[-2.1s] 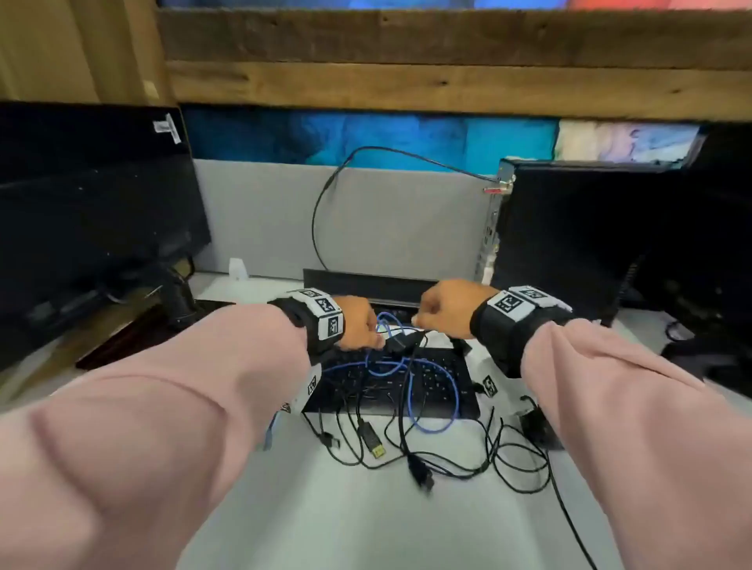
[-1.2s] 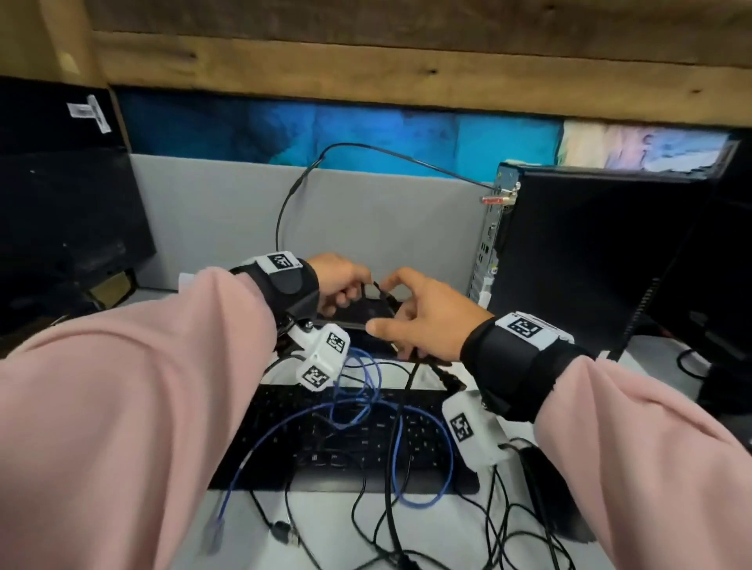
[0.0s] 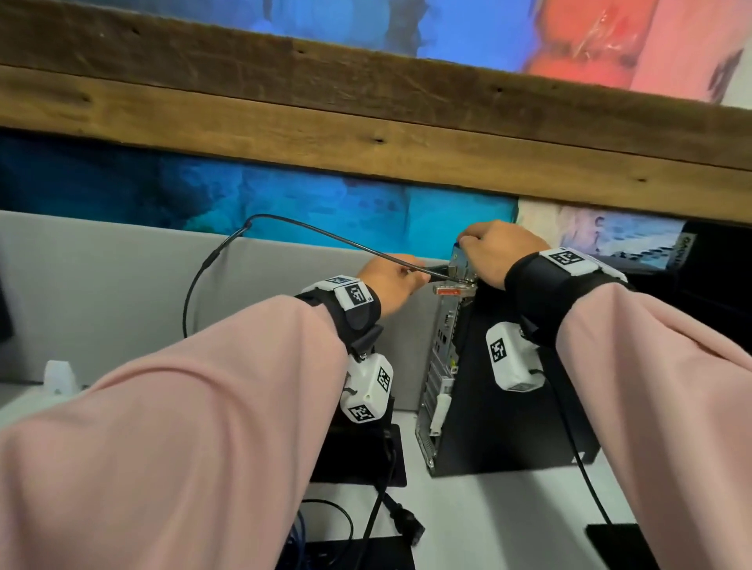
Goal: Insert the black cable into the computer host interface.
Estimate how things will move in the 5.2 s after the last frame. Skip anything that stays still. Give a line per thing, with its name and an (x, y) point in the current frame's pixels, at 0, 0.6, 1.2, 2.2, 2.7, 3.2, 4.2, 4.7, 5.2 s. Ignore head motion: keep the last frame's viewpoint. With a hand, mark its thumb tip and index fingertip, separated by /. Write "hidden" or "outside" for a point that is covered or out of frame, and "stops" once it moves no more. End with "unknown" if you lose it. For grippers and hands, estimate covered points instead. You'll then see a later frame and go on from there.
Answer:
black adapter cable with white label: (389, 437) (391, 437) (388, 384) stops
black display cable: (370, 523) (370, 523) outside (391, 390) (398, 391) (405, 340) (412, 346) (428, 264) (428, 270)
left hand: (426, 270)/(428, 270) (434, 275)/(434, 273) (366, 449)/(358, 466) (397, 354)/(408, 346) (406, 374)/(397, 393) (375, 300)/(384, 304) (391, 235)/(395, 232) (427, 249)/(419, 269) (433, 257)/(425, 275)
right hand: (465, 234)/(458, 243) (464, 235)/(462, 246) (389, 443)/(373, 444) (373, 414)/(390, 448) (413, 344)/(404, 366) (408, 344)/(413, 368) (438, 213)/(448, 224) (460, 231)/(460, 243) (457, 230)/(454, 247)

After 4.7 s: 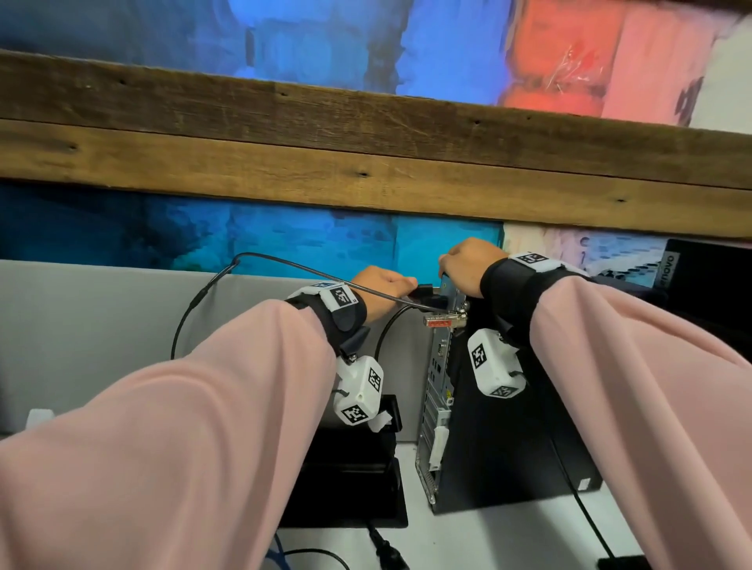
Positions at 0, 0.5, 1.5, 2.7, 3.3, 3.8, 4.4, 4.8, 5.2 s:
black display cable: (417, 294) (416, 299) (399, 313) (362, 354) stops
black power cord: (388, 554) (388, 554) (388, 554) (388, 554) (381, 554) (406, 493) (418, 480) (419, 467) (418, 469)
left hand: (416, 279)/(409, 299) (422, 286)/(415, 304) (425, 287)/(420, 307) (376, 315)/(356, 318) (360, 480)/(358, 492) (396, 504)/(403, 476) (414, 487)/(398, 490) (418, 473)/(401, 476) (411, 474)/(405, 475)
right hand: (448, 259)/(448, 270) (445, 258)/(443, 275) (444, 263)/(446, 278) (429, 268)/(430, 265) (382, 564)/(408, 565) (408, 477)/(408, 498) (438, 282)/(446, 277) (442, 277)/(458, 272) (441, 277)/(458, 274)

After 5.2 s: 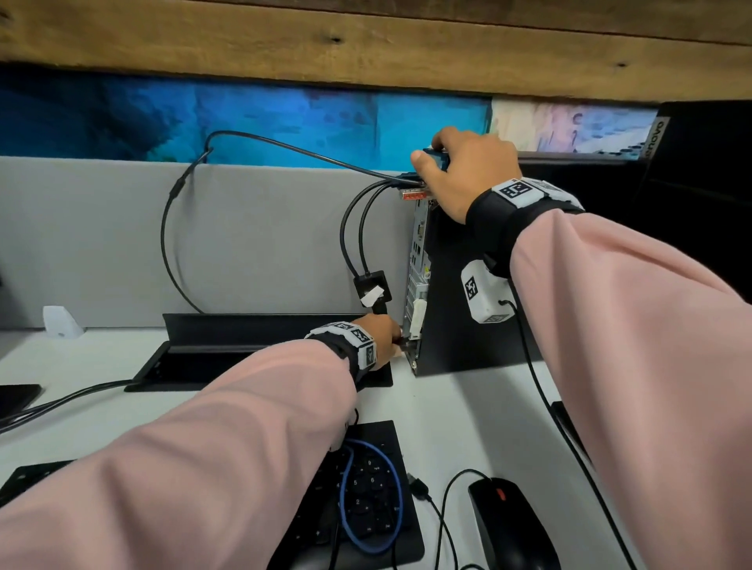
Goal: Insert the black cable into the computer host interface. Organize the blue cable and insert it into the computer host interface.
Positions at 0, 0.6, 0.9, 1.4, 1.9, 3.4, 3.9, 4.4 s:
blue ethernet cable: (361, 458) (361, 458) (361, 458) (275, 448) (224, 440) (235, 398) (236, 383) (239, 368)
left hand: (395, 345)/(391, 347) (394, 339)/(399, 338) (373, 327)/(377, 329) (245, 406)/(233, 419) (184, 476)/(175, 472) (175, 359)/(185, 371) (193, 331)/(199, 350) (181, 316)/(187, 329)
right hand: (418, 149)/(438, 150) (415, 150)/(436, 148) (414, 149)/(424, 134) (247, 474)/(267, 465) (205, 466)/(224, 456) (213, 348)/(220, 368) (215, 338)/(215, 355) (269, 307)/(267, 321)

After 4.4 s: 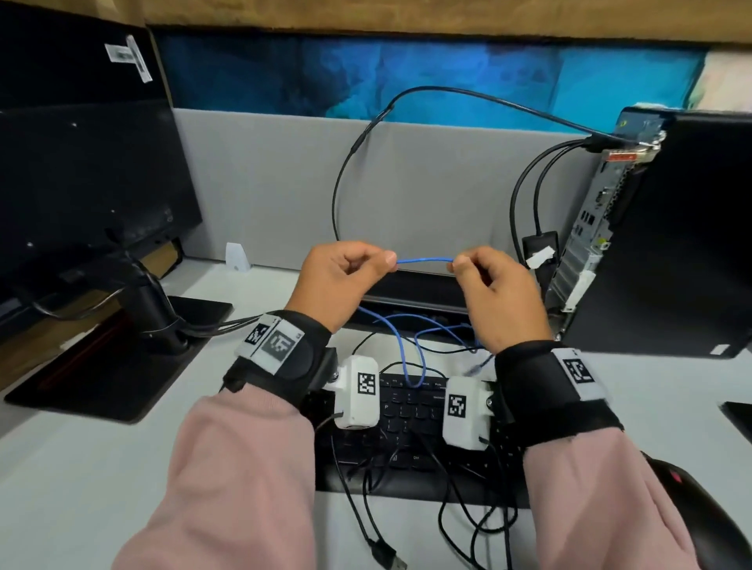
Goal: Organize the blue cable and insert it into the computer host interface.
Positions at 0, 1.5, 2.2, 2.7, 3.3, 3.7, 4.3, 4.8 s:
blue ethernet cable: (411, 311) (390, 326) (400, 283) (391, 319) (399, 303) (401, 300) (400, 299) (397, 315)
left hand: (389, 255)/(396, 267) (402, 272)/(398, 296) (371, 268)/(365, 298) (396, 276)/(396, 294) (391, 294)/(393, 304) (406, 294)/(410, 300) (383, 278)/(365, 310) (388, 259)/(373, 296)
right hand: (463, 256)/(454, 270) (423, 273)/(417, 290) (495, 241)/(485, 256) (409, 286)/(408, 303) (418, 303)/(400, 269) (418, 300)/(400, 300) (464, 286)/(457, 290) (411, 282)/(408, 293)

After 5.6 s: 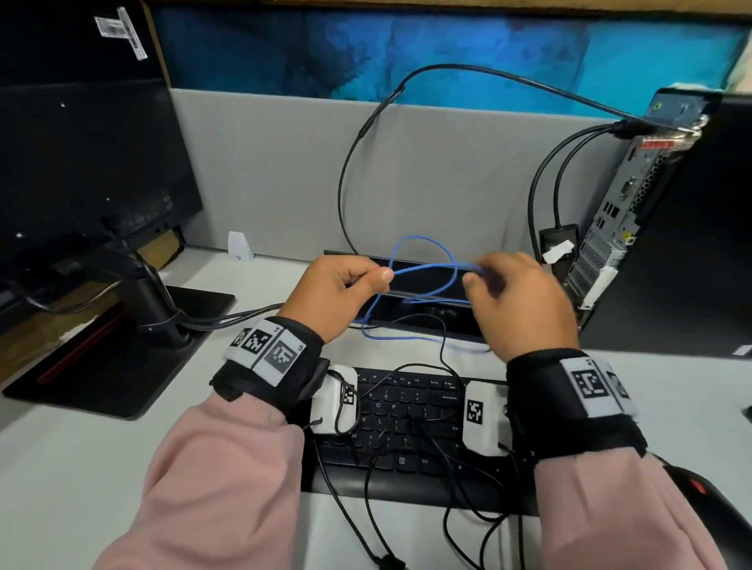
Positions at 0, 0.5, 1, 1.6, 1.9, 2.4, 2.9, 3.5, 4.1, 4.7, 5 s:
blue ethernet cable: (421, 282) (426, 305) (396, 282) (334, 297) (372, 290) (345, 287) (333, 289) (364, 272) (375, 282) (331, 284) (372, 283)
left hand: (385, 270)/(389, 290) (391, 274)/(379, 313) (332, 243)/(330, 283) (328, 243)/(346, 250) (350, 254)/(363, 277) (328, 250)/(329, 269) (304, 249)/(322, 241) (332, 246)/(349, 253) (349, 253)/(337, 286) (310, 240)/(329, 240) (355, 250)/(371, 261)
right hand: (468, 270)/(471, 265) (440, 274)/(446, 278) (431, 226)/(438, 242) (340, 307)/(355, 310) (356, 276)/(367, 268) (349, 244)/(369, 257) (349, 321)/(342, 313) (395, 262)/(358, 252) (393, 220)/(400, 222) (346, 315)/(327, 293) (386, 263)/(364, 255)

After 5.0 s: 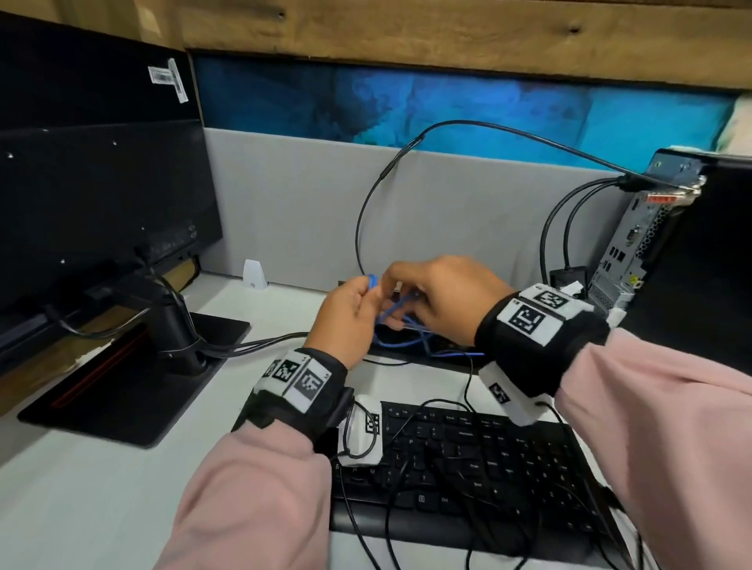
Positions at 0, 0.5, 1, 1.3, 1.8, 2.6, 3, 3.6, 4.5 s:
blue ethernet cable: (394, 317) (397, 312) (369, 322) (364, 324) (387, 315) (354, 303) (352, 298) (361, 303) (354, 299)
left hand: (378, 285)/(393, 297) (366, 287)/(371, 313) (361, 293)/(376, 301) (358, 287)/(371, 282) (380, 301)/(384, 314) (322, 270)/(333, 287) (324, 271)/(335, 290) (366, 292)/(372, 293) (333, 280)/(336, 302)
right hand: (409, 300)/(388, 291) (425, 278)/(427, 281) (382, 320)/(376, 320) (381, 349)/(380, 352) (412, 298)/(424, 284) (382, 310)/(397, 329) (385, 287)/(390, 305) (375, 333)/(377, 336) (426, 287)/(438, 312)

